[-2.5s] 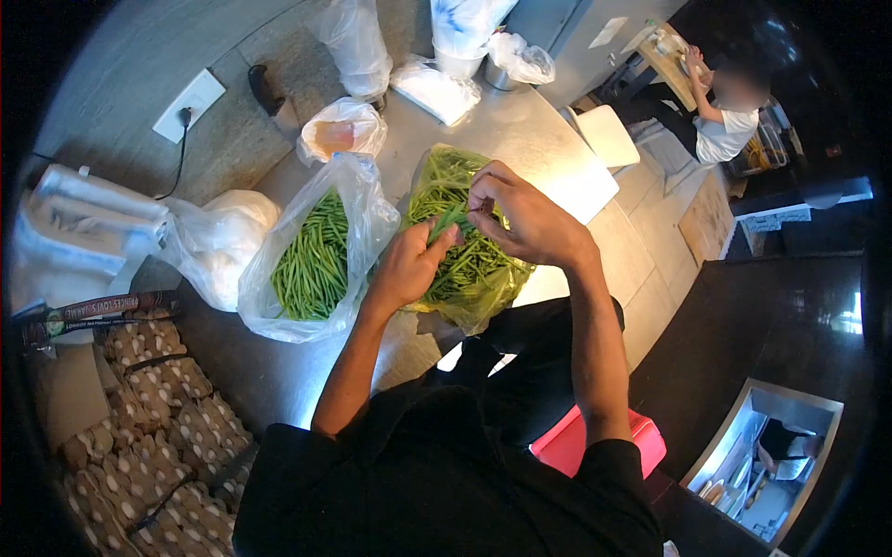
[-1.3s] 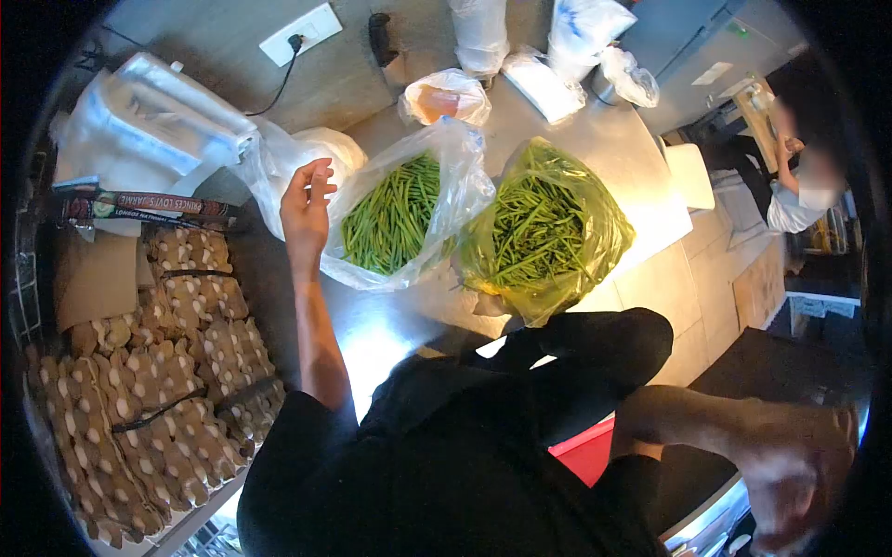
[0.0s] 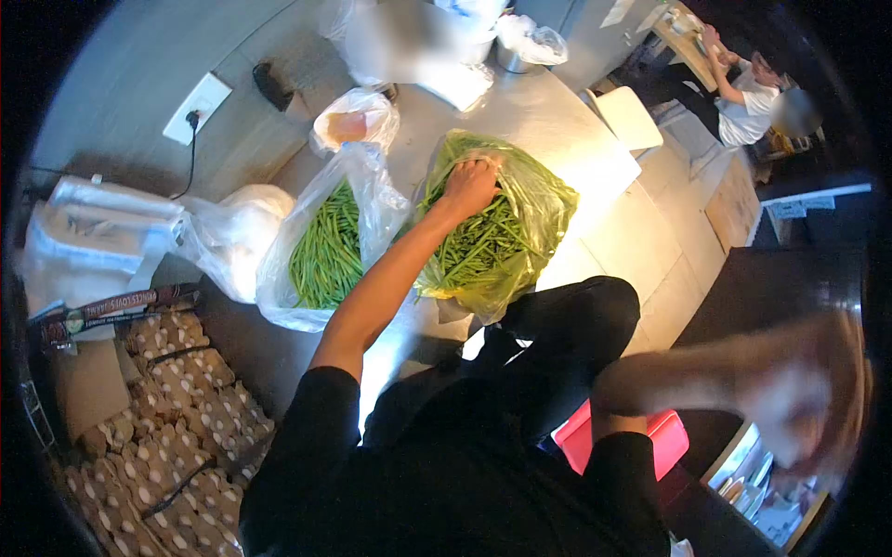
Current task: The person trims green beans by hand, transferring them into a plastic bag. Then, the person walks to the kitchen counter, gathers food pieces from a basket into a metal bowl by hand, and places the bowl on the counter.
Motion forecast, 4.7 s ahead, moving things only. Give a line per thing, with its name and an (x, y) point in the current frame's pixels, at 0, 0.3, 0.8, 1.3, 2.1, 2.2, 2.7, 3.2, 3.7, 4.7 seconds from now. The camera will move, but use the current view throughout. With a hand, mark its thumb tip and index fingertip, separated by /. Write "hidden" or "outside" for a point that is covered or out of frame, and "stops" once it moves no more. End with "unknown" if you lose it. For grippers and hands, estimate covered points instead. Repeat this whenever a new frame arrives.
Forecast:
bunch of green beans: hidden hidden hidden (474, 197) (463, 196) (474, 193) (468, 188) (442, 192) (429, 193) (430, 190)
left hand: (497, 188)/(501, 156) (499, 182)/(501, 153) (501, 180)/(500, 161) (475, 193)/(467, 188) (472, 205)/(476, 217) (479, 206)/(481, 217) (474, 191)/(482, 203) (454, 192)/(472, 191) (447, 190)/(452, 187) (451, 189)/(451, 188)

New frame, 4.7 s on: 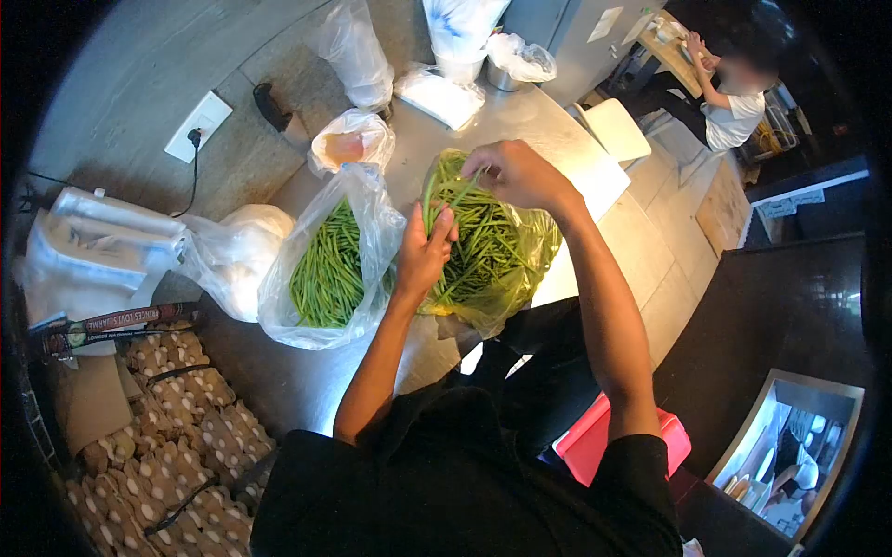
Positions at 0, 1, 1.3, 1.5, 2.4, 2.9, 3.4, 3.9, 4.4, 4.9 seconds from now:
bunch of green beans: (429, 209) (430, 207) (431, 204) (435, 205) (427, 203) (420, 202) (435, 204) (440, 209) (444, 217) (438, 230)
left hand: (450, 208)/(449, 207) (445, 214)/(426, 187) (442, 218)/(424, 183) (446, 219)/(427, 183) (436, 220)/(424, 179) (430, 218)/(421, 178) (444, 223)/(432, 181) (444, 231)/(434, 188) (452, 230)/(446, 191) (453, 231)/(456, 199)
right hand: (471, 179)/(470, 172) (453, 212)/(467, 208) (457, 196)/(460, 195) (456, 208)/(458, 202) (439, 204)/(442, 197) (433, 211)/(437, 204) (443, 212)/(449, 205) (455, 219)/(459, 215) (468, 183)/(466, 173) (455, 202)/(460, 195)

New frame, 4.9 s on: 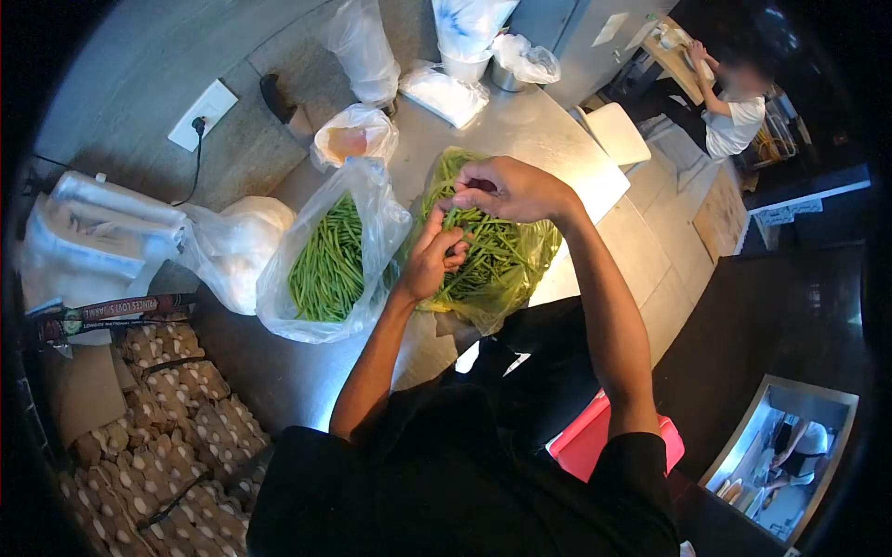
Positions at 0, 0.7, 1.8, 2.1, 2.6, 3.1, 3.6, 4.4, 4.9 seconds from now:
bunch of green beans: (442, 226) (436, 214) (439, 241) (430, 215) (410, 182) (455, 228) (442, 210) (432, 205) (432, 206)
left hand: (457, 227)/(461, 196) (442, 214)/(448, 190) (432, 192)/(460, 189) (425, 183)/(437, 182) (391, 151)/(405, 148) (420, 199)/(438, 195) (454, 212)/(458, 225) (445, 206)/(453, 215) (446, 207)/(450, 209)
right hand: (460, 198)/(465, 192) (474, 186)/(482, 178) (450, 207)/(454, 192) (448, 167)/(459, 150) (426, 198)/(433, 203) (472, 220)/(479, 215) (486, 212)/(473, 177) (468, 194)/(468, 183) (466, 201)/(469, 190)

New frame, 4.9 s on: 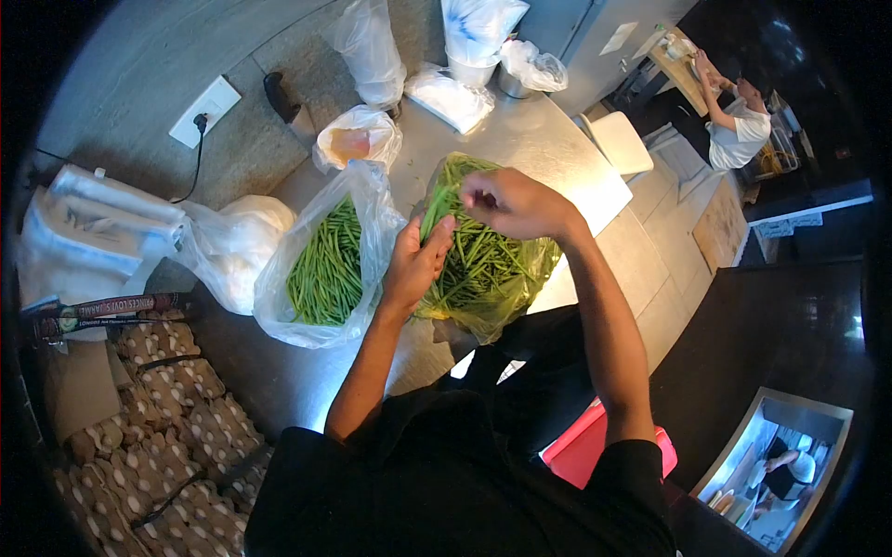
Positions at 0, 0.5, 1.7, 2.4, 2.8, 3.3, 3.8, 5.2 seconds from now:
bunch of green beans: (435, 214) (443, 218) (414, 213) (427, 212) (426, 212) (433, 215) stops
left hand: (449, 216)/(453, 218) (460, 223)/(462, 225) (426, 206)/(426, 210) (440, 214)/(441, 212) (440, 214)/(441, 212) (449, 217)/(450, 207) (446, 222)/(449, 213) (442, 210)/(451, 208)
right hand: (470, 210)/(473, 200) (470, 202)/(472, 189) (463, 209)/(479, 203) (456, 211)/(461, 206) (464, 210)/(470, 199) (460, 210)/(468, 203) (457, 208)/(466, 194) (448, 193)/(458, 184)

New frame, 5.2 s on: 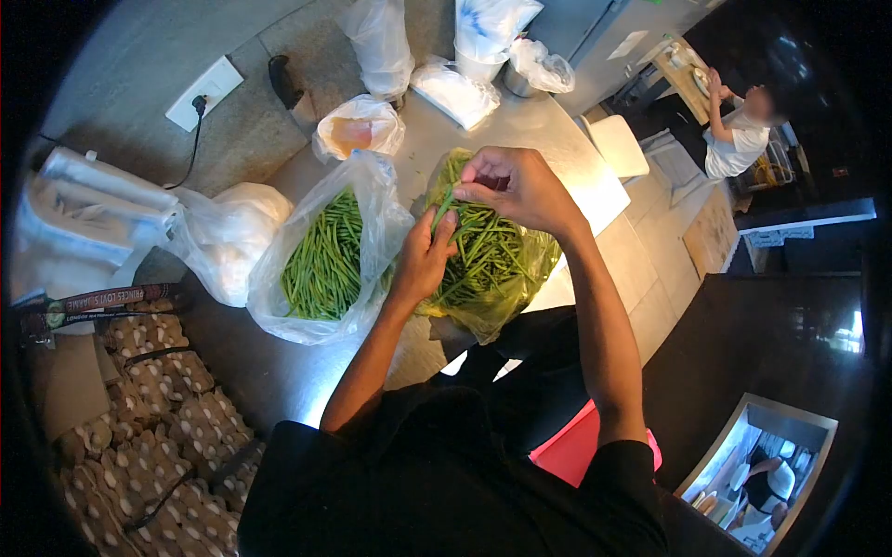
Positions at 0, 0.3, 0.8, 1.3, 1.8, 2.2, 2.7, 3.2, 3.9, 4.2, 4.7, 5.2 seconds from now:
bunch of green beans: (443, 210) (441, 209) (447, 208) (452, 210) (445, 214) (424, 213) (311, 252) hidden hidden hidden hidden hidden
bunch of green beans: hidden hidden hidden hidden hidden hidden hidden hidden hidden hidden (471, 215) (457, 226)
left hand: (451, 209)/(458, 206) (448, 210)/(455, 210) (451, 211)/(455, 211) (460, 219)/(454, 211) (450, 218)/(445, 208) (427, 212)/(436, 213) (305, 238)/(306, 225) (354, 209)/(362, 200) (495, 211)/(480, 203) (495, 205)/(477, 204) (492, 208)/(484, 213) (471, 231)/(461, 225)
right hand: (462, 192)/(471, 184) (459, 191)/(467, 187) (476, 200)/(482, 190) (470, 196)/(476, 187) (464, 202)/(465, 193) (458, 163)/(462, 159) (500, 189)/(492, 186) (500, 198)/(496, 189) (517, 175)/(518, 170) (514, 172)/(514, 174) (522, 179)/(519, 179) (521, 184)/(519, 181)

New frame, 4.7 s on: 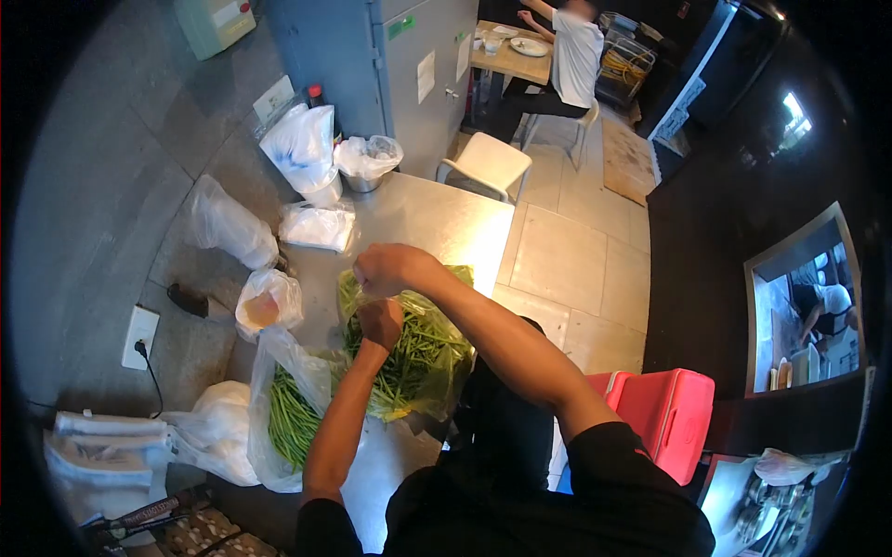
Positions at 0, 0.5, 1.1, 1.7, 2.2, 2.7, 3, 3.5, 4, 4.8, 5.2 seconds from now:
bunch of green beans: (379, 320) (364, 341) (354, 341) (346, 343) (340, 340) (339, 350) (329, 348) (325, 353) (323, 353) (334, 347) (332, 351)
left hand: (392, 305)/(389, 313) (376, 339)/(368, 338) (353, 353)/(359, 362) (344, 347)/(358, 351) (345, 344)/(360, 344) (341, 345)/(353, 344) (334, 346)/(344, 344) (329, 353)/(342, 354) (325, 353)/(342, 356) (346, 349)/(349, 337) (343, 352)/(347, 340)
right hand: (376, 279)/(377, 279) (382, 281)/(382, 278) (335, 301)/(352, 290) (334, 321)/(362, 325) (331, 294)/(341, 301) (367, 325)/(366, 322) (351, 322)/(345, 312) (351, 330)/(350, 322) (356, 337)/(357, 325) (341, 330)/(343, 322) (341, 336)/(345, 331)

